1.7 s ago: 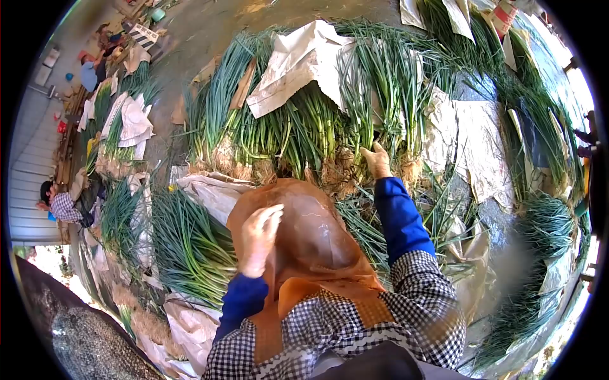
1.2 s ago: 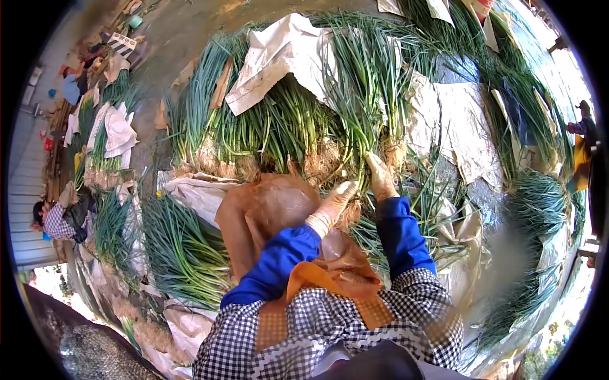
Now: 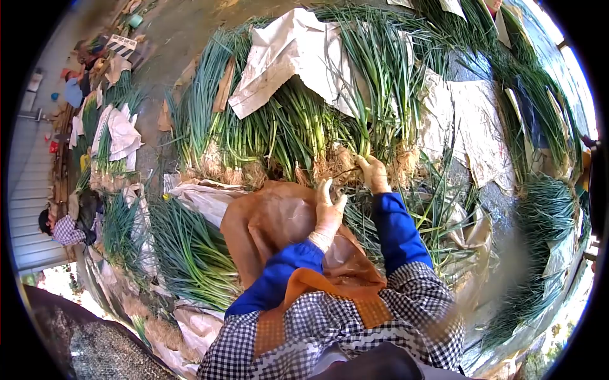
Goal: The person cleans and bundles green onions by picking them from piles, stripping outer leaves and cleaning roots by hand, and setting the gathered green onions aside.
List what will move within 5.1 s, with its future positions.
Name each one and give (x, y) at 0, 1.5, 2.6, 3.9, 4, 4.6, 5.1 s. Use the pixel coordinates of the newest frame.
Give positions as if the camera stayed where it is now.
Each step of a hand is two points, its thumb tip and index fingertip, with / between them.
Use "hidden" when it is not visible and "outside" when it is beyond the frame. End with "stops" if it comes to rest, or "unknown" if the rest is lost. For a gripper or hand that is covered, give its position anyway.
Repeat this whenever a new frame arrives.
bunch of green onions: (362, 128) (377, 146) (354, 151) (351, 158) (349, 158) (359, 161) (354, 160)
left hand: (347, 196)/(333, 180) (363, 203)/(368, 205) (352, 201)/(356, 200) (352, 209)/(353, 207) (344, 209)/(350, 206) stops
right hand: (359, 157)/(358, 162) (420, 204)/(418, 212) (369, 198)/(370, 209) (352, 189)/(355, 179) (349, 201)/(349, 194) (375, 193)/(373, 182) (398, 235)/(399, 237)

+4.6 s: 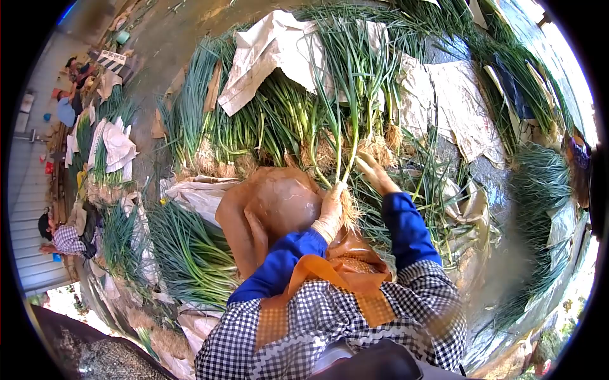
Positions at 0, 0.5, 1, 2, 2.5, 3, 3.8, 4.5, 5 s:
bunch of green onions: (343, 138) (338, 138) (338, 139) (338, 142) (339, 141) (326, 120) (334, 136) (344, 136) (341, 139)
left hand: (340, 183)/(343, 186) (337, 182)/(342, 185) (347, 189)/(341, 185) (343, 204)/(341, 197) (342, 186)/(341, 181) (333, 172)/(332, 167) (343, 185)/(349, 182) (342, 182)/(353, 182) (343, 188)/(353, 184)
right hand: (361, 166)/(360, 158) (390, 205)/(391, 209) (346, 174)/(350, 175) (347, 163)/(347, 172) (345, 178)/(345, 173) (373, 129)/(385, 132) (375, 185)/(373, 196) (373, 150)/(362, 158) (366, 152)/(359, 159)

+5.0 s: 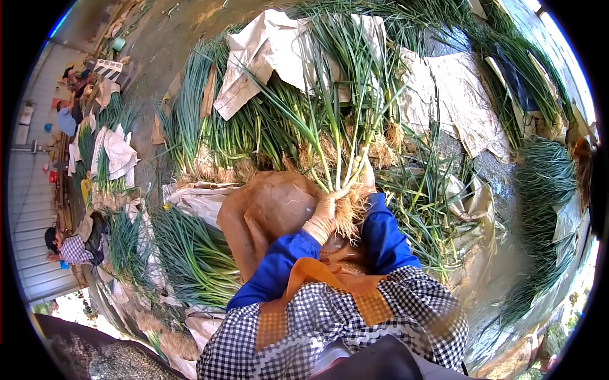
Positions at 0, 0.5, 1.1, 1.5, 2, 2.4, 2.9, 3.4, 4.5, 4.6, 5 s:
bunch of green onions: (339, 141) (339, 140) (334, 138) (332, 137) (310, 116) (356, 141) (349, 142) (344, 145) (347, 142) (345, 142) (342, 143)
left hand: (342, 191)/(352, 187) (346, 187)/(353, 182) (344, 183)/(348, 179) (343, 187)/(346, 185) (327, 170)/(333, 162) (367, 202)/(372, 200) (358, 195)/(361, 193) (358, 202)/(360, 202) (349, 193)/(352, 187) stops
right hand: (365, 153)/(358, 160) (354, 159)/(355, 150) (393, 210)/(397, 204) (355, 218)/(365, 222) (382, 121)/(388, 123) (379, 188)/(369, 186) (389, 145)/(376, 148) (362, 148)/(364, 151) (382, 144)/(365, 147) (383, 137)/(368, 143) (369, 147)/(365, 149)

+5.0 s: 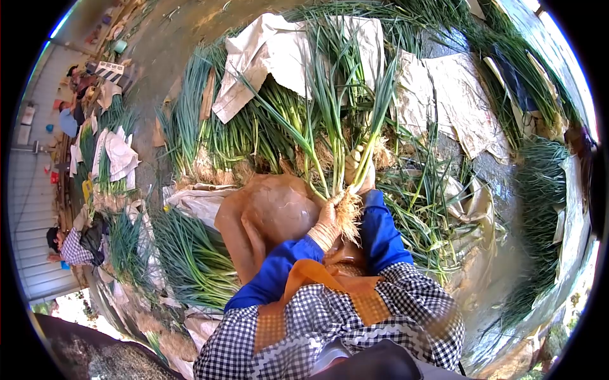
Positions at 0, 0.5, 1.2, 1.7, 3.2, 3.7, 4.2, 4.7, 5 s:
bunch of green onions: (338, 144) (334, 143) (342, 143) (309, 136) (318, 160) (316, 165) stops
left hand: (343, 195)/(350, 191) (340, 189)/(345, 188) (348, 192)/(354, 191) (314, 189)/(317, 173) (354, 209)/(358, 205) (347, 208)/(350, 202) (355, 215)/(353, 207) (351, 209)/(354, 200) (349, 210)/(352, 202)
right hand: (365, 148)/(361, 150) (351, 201)/(347, 203) (367, 174)/(363, 178) (379, 145)/(389, 142) (368, 178)/(362, 183) (410, 227)/(409, 233) (353, 172)/(353, 152) (390, 197)/(388, 198) (355, 194)/(353, 192)

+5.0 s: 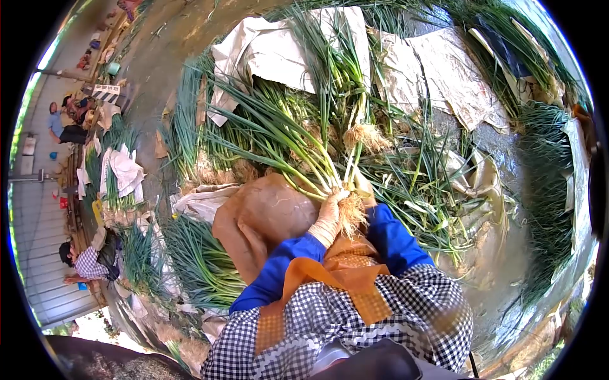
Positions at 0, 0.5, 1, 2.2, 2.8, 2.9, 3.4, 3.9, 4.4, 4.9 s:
bunch of green onions: (306, 152) (306, 153) (311, 151) (282, 151) stops
left hand: (346, 192)/(347, 184) (348, 192)/(350, 184) (350, 190)/(355, 187) (341, 182)/(342, 175) (330, 178)/(334, 173) (334, 181)/(335, 174) (336, 179)/(336, 175) (337, 180)/(338, 175) (327, 177)/(330, 171) (321, 177)/(328, 169)
right hand: (348, 175)/(347, 174) (354, 185)/(356, 185) (389, 180)/(372, 183) (336, 151)/(345, 158) (394, 166)/(402, 164) (345, 145)/(357, 144) (353, 152)/(357, 163) (322, 167)/(338, 174) (332, 125)/(329, 128) (450, 182)/(447, 186)

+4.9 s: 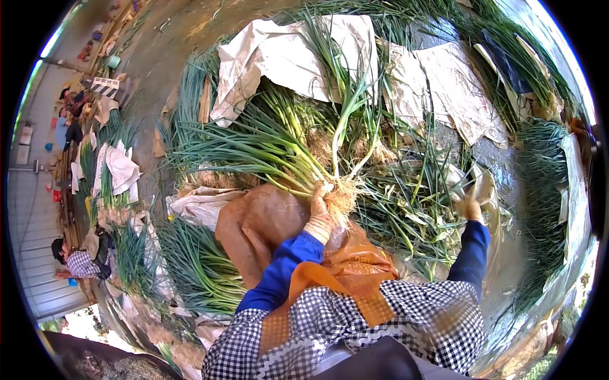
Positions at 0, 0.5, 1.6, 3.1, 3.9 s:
bunch of green onions: (290, 161) (290, 158) (288, 162) (257, 170) (79, 263)
left hand: (330, 188)/(338, 180) (328, 189)/(337, 181) (331, 192)/(336, 187) (214, 207)/(238, 178) unknown
right hand: (452, 195)/(449, 199) (381, 138)/(368, 141) (339, 169)/(348, 174) (263, 170)/(266, 141) (400, 174)/(408, 172)

